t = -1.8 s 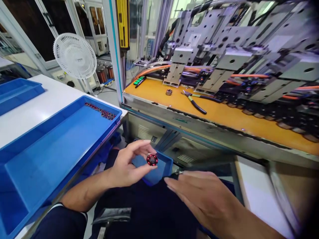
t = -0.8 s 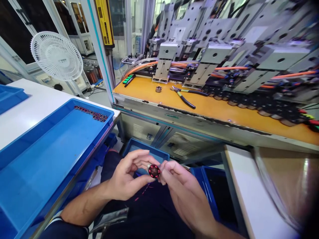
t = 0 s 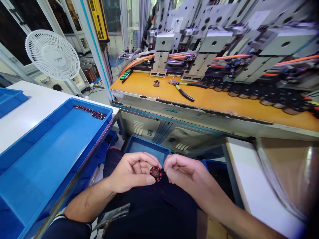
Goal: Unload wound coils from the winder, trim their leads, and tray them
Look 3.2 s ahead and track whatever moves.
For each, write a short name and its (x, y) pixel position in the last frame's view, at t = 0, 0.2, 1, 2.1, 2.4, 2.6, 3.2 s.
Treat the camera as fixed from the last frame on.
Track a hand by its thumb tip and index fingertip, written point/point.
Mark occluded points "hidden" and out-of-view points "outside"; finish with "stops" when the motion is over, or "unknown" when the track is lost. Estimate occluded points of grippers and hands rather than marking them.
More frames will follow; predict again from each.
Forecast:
left hand: (155, 185)/(157, 167) (154, 185)/(158, 169) (153, 182)/(157, 166) (154, 194)/(160, 171) (151, 192)/(160, 174) (152, 192)/(161, 173) (160, 180)/(162, 169)
right hand: (164, 166)/(168, 177) (166, 162)/(174, 175) (160, 161)/(165, 172) (173, 183)/(169, 175) (167, 184)/(158, 178) (168, 181)/(161, 180) (171, 172)/(167, 177)

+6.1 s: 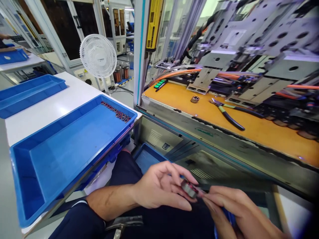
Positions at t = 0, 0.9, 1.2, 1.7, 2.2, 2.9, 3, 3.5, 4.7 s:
red wire-wound coil: (190, 189) (199, 192) (200, 188) (210, 193) (199, 193) (193, 189) (195, 193) (190, 190) (178, 170)
green and black wire cutters: (226, 114) (226, 114) (226, 114) (226, 114) (226, 114) (226, 114) (226, 114) (226, 114) (197, 215)
left hand: (189, 211)/(177, 183) (200, 203)/(186, 187) (198, 202)/(199, 187) (182, 168)/(185, 168) (207, 209)/(212, 190) (194, 199)/(207, 195) (196, 203)/(211, 200) (191, 201)/(203, 203) (178, 178)/(185, 174)
right hand: (209, 200)/(203, 197) (217, 195)/(218, 203) (207, 197)/(210, 213) (202, 194)/(206, 187) (204, 209)/(205, 198) (244, 208)/(243, 203) (240, 221)/(237, 210) (229, 163)/(227, 171) outside/(195, 202)

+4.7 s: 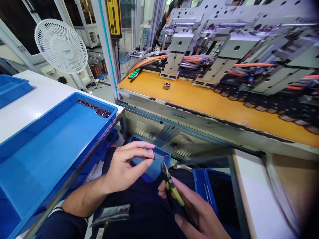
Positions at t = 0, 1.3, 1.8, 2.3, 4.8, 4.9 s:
red wire-wound coil: (150, 155) (149, 161) (150, 164) (150, 164) (93, 109) (94, 109)
green and black wire cutters: (173, 189) hidden hidden (172, 192) (194, 90) (193, 89)
left hand: (150, 162)/(155, 157) (149, 170)/(149, 154) (147, 169)/(155, 161) (147, 172)/(148, 165) (98, 108)/(96, 107) (98, 108)/(96, 106)

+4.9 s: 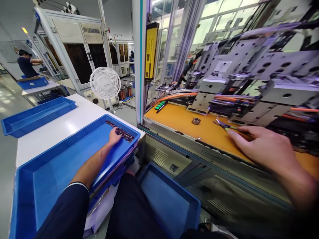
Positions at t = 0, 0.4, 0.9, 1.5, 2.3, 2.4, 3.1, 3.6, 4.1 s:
copper wire-wound coil: (196, 121) (196, 121) (195, 120) (185, 211) (192, 233) (190, 230) outside outside outside
green and black wire cutters: (230, 129) (236, 129) (241, 131) (241, 143) stops
left hand: (122, 131)/(120, 128) (139, 122)/(134, 111) (211, 124)/(204, 111) (190, 230)/(190, 193) outside/(193, 207) outside/(188, 201) outside outside outside
right hand: (229, 134)/(235, 131) (232, 131)/(237, 131) (242, 132)/(246, 130) outside outside outside outside outside outside

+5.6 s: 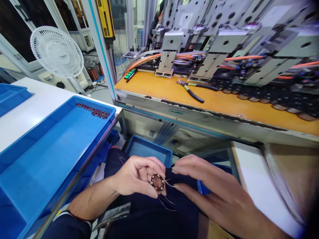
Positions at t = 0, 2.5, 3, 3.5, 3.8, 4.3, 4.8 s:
copper wire-wound coil: (158, 182) (165, 186) (160, 176) (159, 167) (163, 182) (160, 171) (159, 166)
left hand: (158, 204)/(163, 177) (148, 193)/(157, 170) (149, 207)/(148, 169) (156, 190)/(152, 170) (151, 172)/(162, 170) (163, 185)/(151, 171) (162, 179)/(157, 165)

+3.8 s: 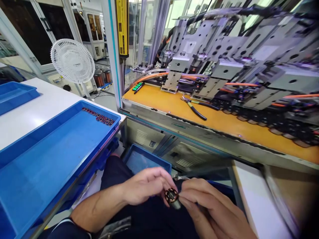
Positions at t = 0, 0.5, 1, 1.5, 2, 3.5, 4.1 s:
copper wire-wound coil: (172, 197) (169, 185) (166, 180) (174, 177) (168, 180) (159, 169) (155, 164)
green and black wire cutters: (193, 108) (193, 108) (193, 108) (193, 108) (193, 108) (191, 103) (197, 158)
left hand: (161, 185)/(169, 184) (171, 200)/(160, 184) (169, 194)/(166, 179) (154, 162)/(154, 157) (171, 190)/(174, 172) (159, 177)/(164, 174) (156, 170)/(160, 165)
right hand: (186, 195)/(179, 197) (183, 187)/(181, 191) (170, 185)/(166, 186) (174, 177)/(175, 172) (173, 192)/(174, 181) (188, 104)/(194, 102) (197, 168)/(193, 149)

